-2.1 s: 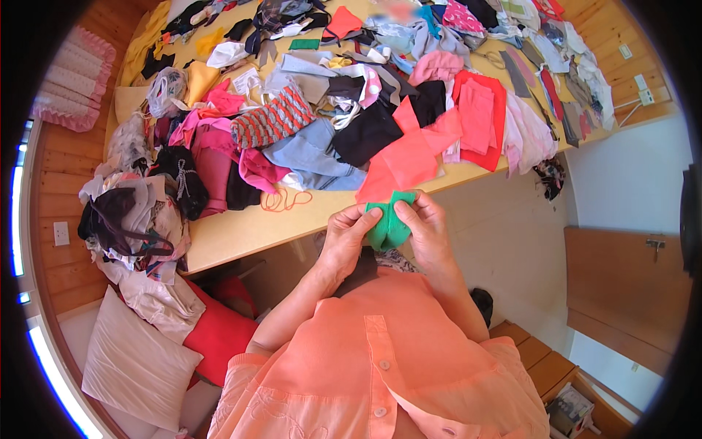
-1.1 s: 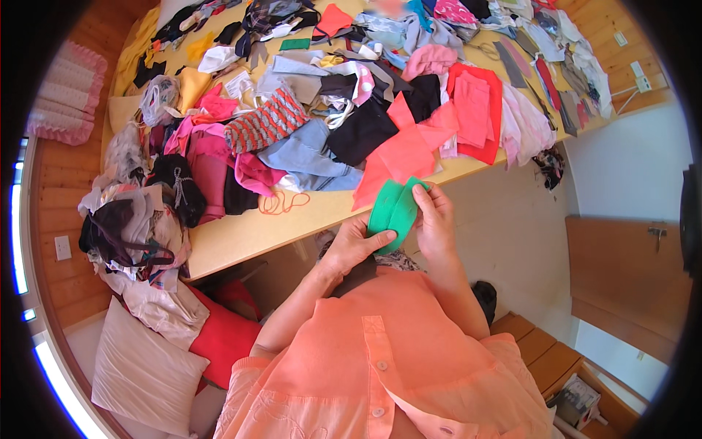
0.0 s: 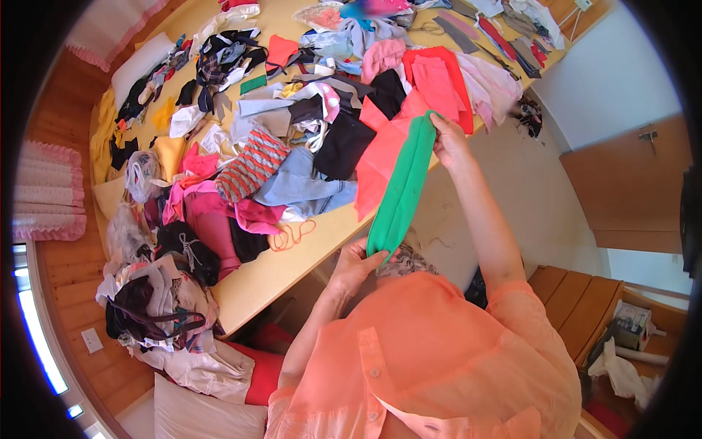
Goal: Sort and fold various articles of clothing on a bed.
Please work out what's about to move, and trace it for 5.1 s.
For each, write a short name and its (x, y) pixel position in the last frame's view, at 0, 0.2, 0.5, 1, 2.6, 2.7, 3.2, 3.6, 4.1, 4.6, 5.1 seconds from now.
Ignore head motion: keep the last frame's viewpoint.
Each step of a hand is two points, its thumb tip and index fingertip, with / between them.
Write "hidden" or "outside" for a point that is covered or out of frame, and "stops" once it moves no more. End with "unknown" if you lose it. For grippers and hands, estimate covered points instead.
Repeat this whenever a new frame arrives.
green fabric strip: (404, 187) (395, 193) (382, 202) (371, 206) (363, 221) (366, 220) (369, 226) (363, 231) (368, 230) stops
left hand: (389, 253)/(392, 243) (378, 261)/(381, 250) (359, 273)/(362, 261) (342, 277)/(345, 267) (352, 209)/(357, 208) (355, 208)/(359, 207) (365, 215)/(368, 212) (372, 225)/(378, 211) (374, 224)/(382, 213) (377, 220)/(385, 211) (371, 213)/(372, 205)
right hand: (432, 114)/(428, 116) (426, 118)/(422, 119) (419, 122)/(415, 123) (414, 123)/(410, 123) (381, 189)/(376, 202) (386, 187)/(381, 199) (379, 196)/(379, 205) (381, 193)/(379, 208) (379, 195)/(381, 212) (384, 189)/(390, 208) (372, 211)/(375, 207)

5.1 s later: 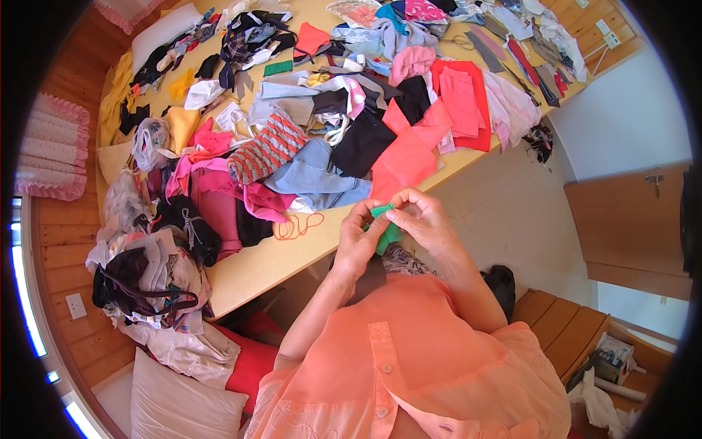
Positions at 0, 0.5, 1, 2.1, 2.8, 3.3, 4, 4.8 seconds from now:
green fabric strip: (386, 229) (386, 232) (384, 232) (395, 235) (381, 213) (374, 216) (340, 216) (410, 145)
left hand: (388, 215)/(389, 207) (380, 212)/(382, 214) (382, 212)/(386, 209) (386, 215)/(389, 214) (394, 217)/(388, 205) (367, 202)/(379, 209) (326, 196)/(339, 205) (404, 147)/(411, 150)
right hand: (390, 213)/(393, 210) (391, 223)/(397, 221) (397, 218)/(398, 217) (400, 225)/(408, 211) (391, 204)/(392, 205) (400, 207)/(396, 211) (355, 237)/(352, 224) (403, 156)/(397, 141)

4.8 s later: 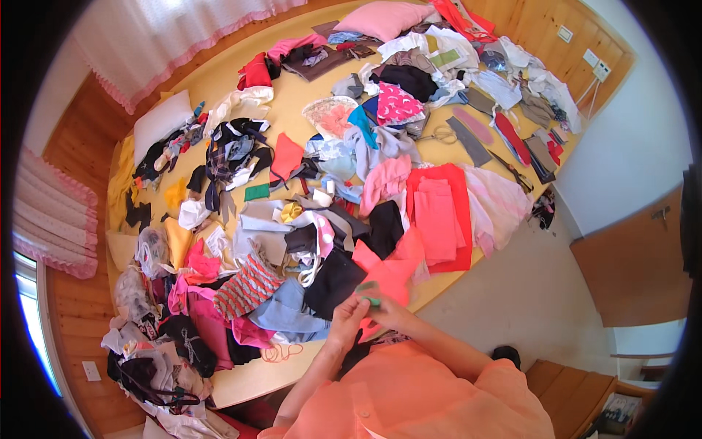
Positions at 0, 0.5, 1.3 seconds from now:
green fabric strip: (370, 295) (587, 172) hidden
left hand: (363, 300)/(370, 300) (314, 274)/(307, 266) (320, 282)/(308, 273)
right hand: (362, 309)/(357, 292) (600, 186)/(611, 182) (354, 172)/(352, 165)

